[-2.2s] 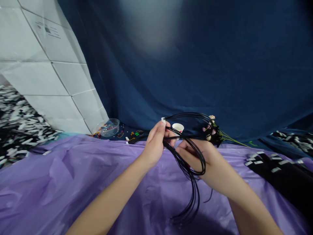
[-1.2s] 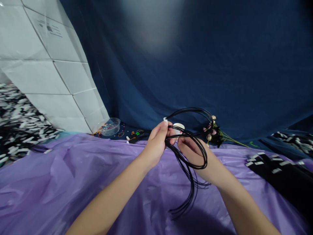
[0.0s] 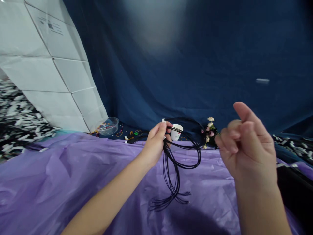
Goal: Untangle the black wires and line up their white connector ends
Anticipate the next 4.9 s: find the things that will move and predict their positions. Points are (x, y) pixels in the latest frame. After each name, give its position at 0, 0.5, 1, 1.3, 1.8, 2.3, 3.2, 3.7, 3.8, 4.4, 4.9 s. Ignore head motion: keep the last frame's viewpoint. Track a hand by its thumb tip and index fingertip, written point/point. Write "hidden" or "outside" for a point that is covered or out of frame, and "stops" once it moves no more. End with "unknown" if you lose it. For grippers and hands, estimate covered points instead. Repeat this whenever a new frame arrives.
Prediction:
black wire bundle with white connectors: (175, 157) (176, 162) (176, 165) (176, 165) (175, 165) (177, 165) (179, 169) stops
left hand: (167, 121)/(171, 126) (170, 123)/(172, 121) (171, 125)/(173, 124) (171, 125)/(173, 124) (170, 125)/(174, 124) (173, 127)/(176, 127) (178, 130)/(181, 130) (179, 131)/(181, 132) stops
right hand: (236, 121)/(236, 105) (191, 135)/(189, 136) (190, 135)/(189, 135) (190, 136)/(189, 137) (189, 136)/(189, 136) (190, 136)/(189, 135) (187, 138)/(186, 138) stops

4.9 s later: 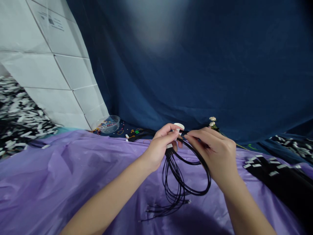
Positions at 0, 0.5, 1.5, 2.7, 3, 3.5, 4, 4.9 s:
black wire bundle with white connectors: (181, 170) (180, 168) (175, 163) (178, 163) (178, 162) (176, 159) (177, 159) (179, 165)
left hand: (180, 130)/(182, 133) (179, 129)/(182, 130) (171, 124)/(175, 124) (175, 127)/(177, 127) (174, 126)/(175, 127) (171, 124)/(173, 125) (172, 124)/(173, 125) (180, 127)/(182, 126)
right hand: (190, 137)/(187, 138) (186, 139)/(184, 137) (177, 157)/(175, 156) (199, 156)/(194, 154) (206, 174)/(196, 156) (228, 163)/(223, 170) (267, 108)/(255, 111) (191, 137)/(190, 137)

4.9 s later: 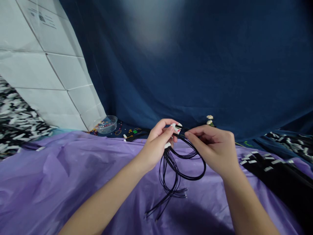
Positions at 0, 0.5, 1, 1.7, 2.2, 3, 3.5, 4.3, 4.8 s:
black wire bundle with white connectors: (176, 163) (177, 163) (178, 163) (179, 166) (179, 165) (181, 168) (182, 170) (167, 149) (171, 151)
left hand: (176, 125)/(179, 125) (177, 126)/(181, 124) (178, 128)/(181, 125) (181, 132)/(185, 128) (182, 137)/(189, 131) (183, 133)/(186, 130) (184, 135)/(186, 132) (152, 114)/(154, 112) (157, 115)/(158, 113)
right hand: (188, 135)/(187, 135) (191, 137)/(189, 140) (191, 135)/(190, 140) (193, 135)/(194, 145) (195, 135)/(198, 147) (193, 138)/(192, 141) (192, 139)/(193, 144) (191, 138)/(188, 144) (163, 145)/(163, 151)

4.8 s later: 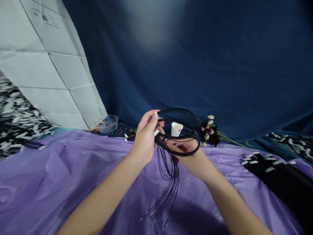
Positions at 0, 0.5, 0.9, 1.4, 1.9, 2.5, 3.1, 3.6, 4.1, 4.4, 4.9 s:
black wire bundle with white connectors: (172, 150) (177, 154) (179, 156) (180, 156) (179, 156) (178, 154) (171, 151) (171, 150) (173, 151) (173, 153) (175, 158)
left hand: (158, 114)/(160, 112) (161, 116)/(164, 113) (164, 117)/(166, 113) (164, 118)/(167, 114) (165, 118)/(167, 115) (166, 119)/(168, 119) (160, 117)/(161, 117) (160, 116)/(160, 116) (162, 117)/(162, 117) (163, 117)/(163, 116) (168, 120)/(171, 119)
right hand: (165, 144)/(164, 150) (165, 149)/(164, 149) (168, 147)/(168, 150) (172, 145)/(166, 146) (170, 146)/(162, 145) (168, 145)/(166, 147) (185, 133)/(192, 146) (214, 126)/(210, 124) (230, 115)/(224, 110) (244, 111)/(234, 133) (199, 130)/(193, 129)

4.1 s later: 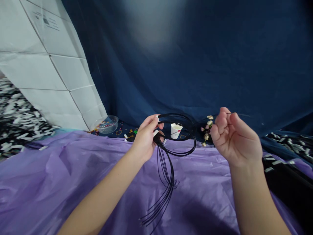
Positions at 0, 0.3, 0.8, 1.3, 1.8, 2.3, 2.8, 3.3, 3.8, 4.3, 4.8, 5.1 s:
black wire bundle with white connectors: (171, 151) (171, 153) (174, 158) (175, 163) (175, 166) (176, 166) (178, 171) (178, 171) (172, 162) (170, 157) (173, 160) (173, 160)
left hand: (161, 117)/(161, 117) (162, 117)/(162, 116) (167, 120)/(169, 119) (169, 121)/(172, 120) (169, 122)/(173, 120) (171, 122)/(175, 122) (177, 126)/(182, 128) (178, 127)/(182, 130) (168, 122)/(172, 124) (164, 120)/(166, 121) (167, 121)/(169, 121) (167, 120)/(169, 121)
right hand: (227, 115)/(221, 111) (240, 112)/(231, 133) (196, 130)/(191, 130) (190, 131)/(187, 132) (191, 133)/(186, 132) (191, 135)/(186, 131) (186, 140)/(179, 132) (183, 141)/(177, 135) (182, 139)/(184, 127) (180, 151)/(190, 155) (169, 155)/(171, 161) (171, 154)/(174, 161)

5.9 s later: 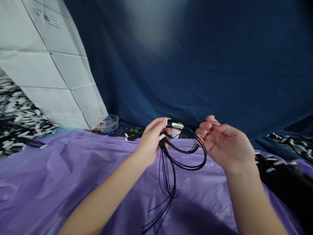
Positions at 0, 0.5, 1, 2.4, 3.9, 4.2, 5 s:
black wire bundle with white connectors: (175, 158) (175, 158) (176, 160) (179, 166) (180, 168) (179, 168) (176, 168)
left hand: (168, 119)/(170, 121) (168, 120)/(170, 121) (171, 120)/(173, 122) (182, 128)/(185, 126) (185, 131)/(188, 128) stops
right hand: (212, 125)/(209, 121) (248, 108)/(236, 105) (199, 129)/(197, 136) (195, 129)/(198, 148) (188, 137)/(198, 154) (187, 140)/(191, 151) (186, 139)/(192, 150)

